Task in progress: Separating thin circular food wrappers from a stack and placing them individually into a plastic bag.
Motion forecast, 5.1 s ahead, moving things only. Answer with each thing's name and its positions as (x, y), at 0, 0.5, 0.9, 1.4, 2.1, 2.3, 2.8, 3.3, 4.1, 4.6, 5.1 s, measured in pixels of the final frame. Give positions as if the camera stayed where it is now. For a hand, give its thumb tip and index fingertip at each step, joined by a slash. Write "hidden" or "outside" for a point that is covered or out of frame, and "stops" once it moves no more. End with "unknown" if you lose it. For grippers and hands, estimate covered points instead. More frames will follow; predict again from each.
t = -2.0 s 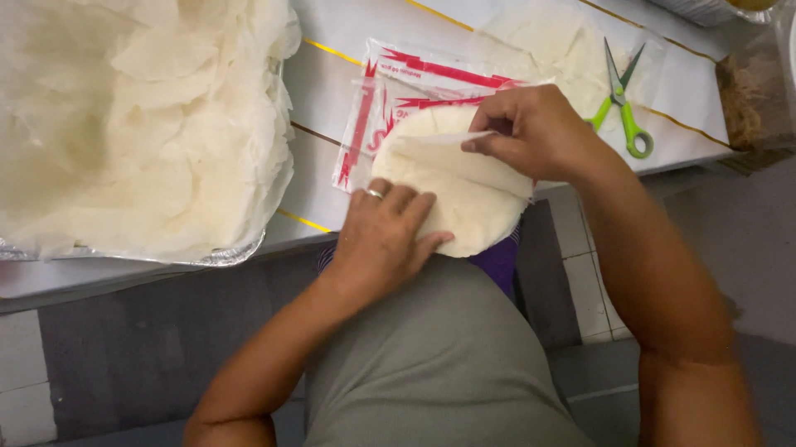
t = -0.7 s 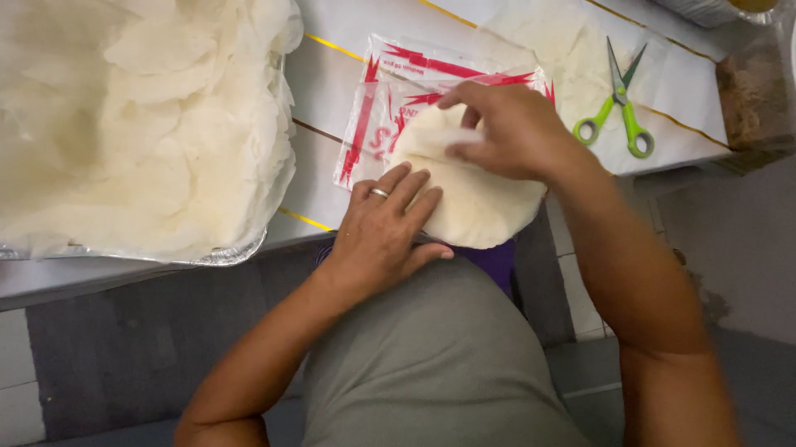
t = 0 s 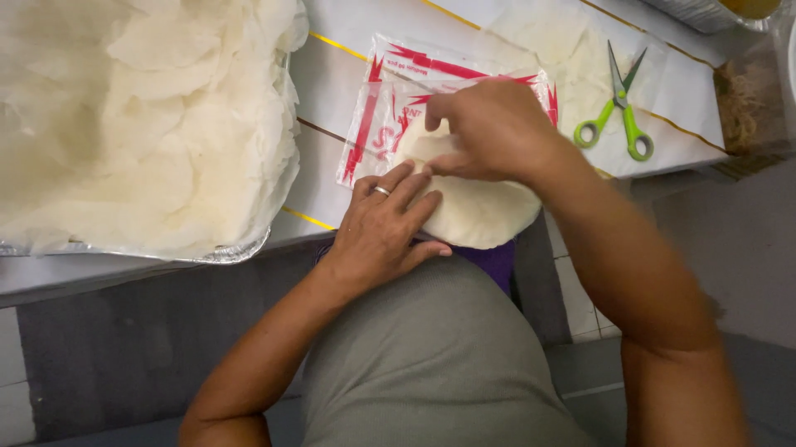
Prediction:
thin translucent round wrapper: (473, 181) (458, 176) (457, 175) (461, 168) (464, 166) (466, 163) (468, 162) (457, 172) stops
left hand: (452, 252)/(434, 197) (446, 253)/(440, 196) (446, 250)/(439, 197) (445, 250)/(438, 196) (454, 247)/(433, 174) (455, 247)/(433, 173) (452, 238)/(431, 171) (443, 249)/(429, 186) (447, 256)/(431, 198) stops
right hand: (431, 166)/(434, 128) (438, 161)/(428, 139) (434, 153)/(429, 138) (442, 141)/(439, 127) (446, 136)/(443, 125) (450, 132)/(450, 121) (446, 129)/(449, 119) (422, 150)/(421, 142) (433, 151)/(433, 145) (439, 144)/(443, 139) (444, 143)/(448, 139)

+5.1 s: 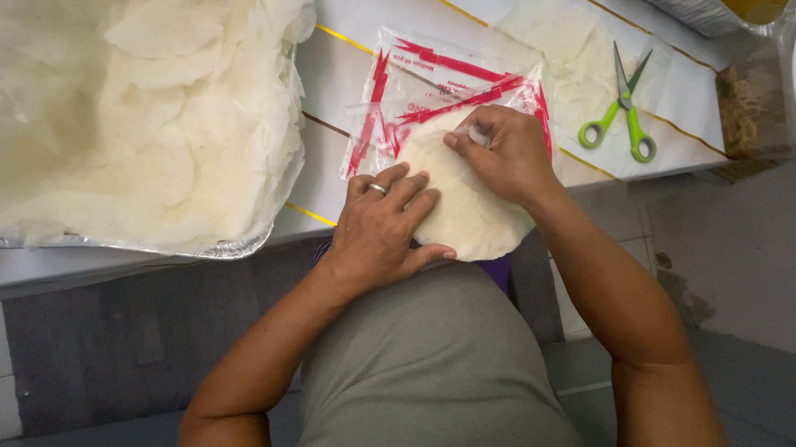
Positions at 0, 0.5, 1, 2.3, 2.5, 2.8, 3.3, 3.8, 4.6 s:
left hand: (455, 255)/(437, 195) (456, 254)/(437, 196) (453, 242)/(438, 183) stops
right hand: (452, 140)/(457, 136) (454, 138)/(457, 134) (432, 150)/(436, 138) (442, 134)/(446, 132) (442, 132)/(448, 130) (445, 132)/(448, 131) stops

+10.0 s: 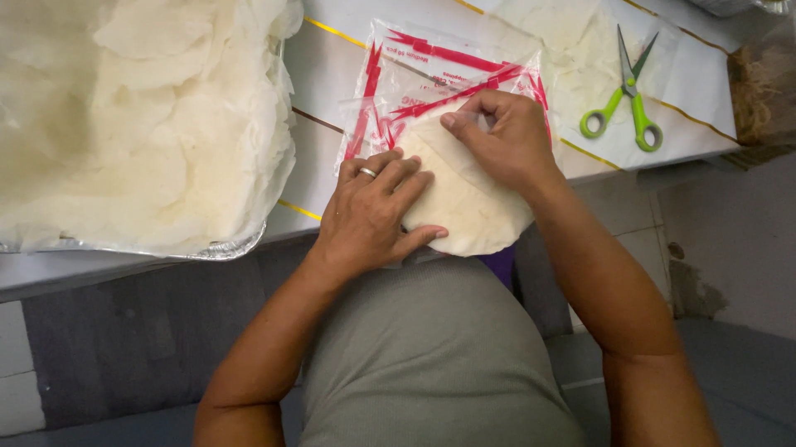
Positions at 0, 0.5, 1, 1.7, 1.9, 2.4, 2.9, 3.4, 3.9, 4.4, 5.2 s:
thin translucent round wrapper: (470, 159) (470, 161) (457, 166) (465, 158) (465, 156) (474, 152) (485, 149) (496, 147) (507, 144) (518, 140) (539, 140)
right hand: (451, 119)/(458, 124) (447, 128)/(454, 125) (435, 136)/(442, 134) (446, 127)/(450, 128) (451, 123)/(456, 125) (469, 112)/(474, 119) (490, 104)/(495, 113) (506, 100)/(513, 112) (527, 99)/(533, 112) (550, 97)/(555, 112) (586, 91)/(591, 107)

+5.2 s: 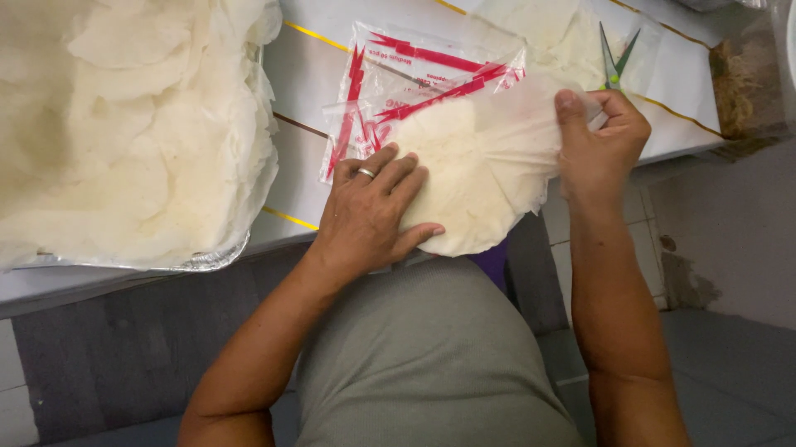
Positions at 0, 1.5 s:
thin translucent round wrapper: (525, 139) (540, 162)
left hand: (440, 229)/(427, 172) (482, 220)/(455, 122)
right hand: (570, 89)/(575, 105) (555, 145)/(567, 148)

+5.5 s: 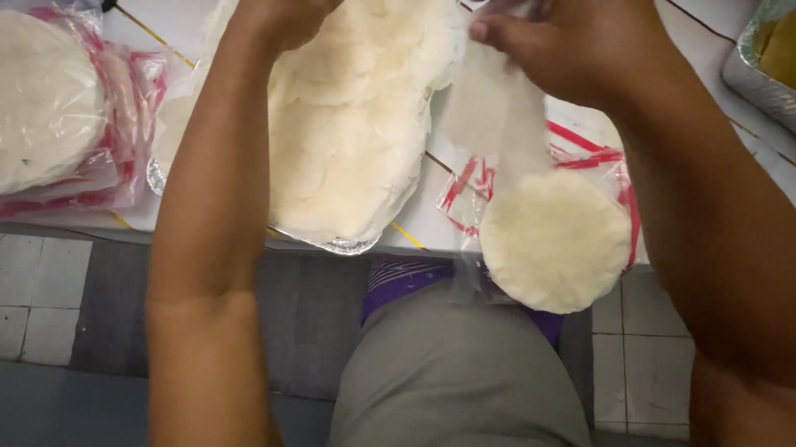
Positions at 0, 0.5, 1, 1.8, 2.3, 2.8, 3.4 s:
thin translucent round wrapper: (498, 99) (401, 132) (384, 94) (359, 79) (346, 57) (353, 76) (349, 79)
right hand: (479, 24)/(481, 27) (374, 78)/(374, 50) (374, 18)/outside (364, 61)/(378, 15) (373, 24)/(388, 17) (402, 67)/(381, 38) (389, 55)/(384, 43)

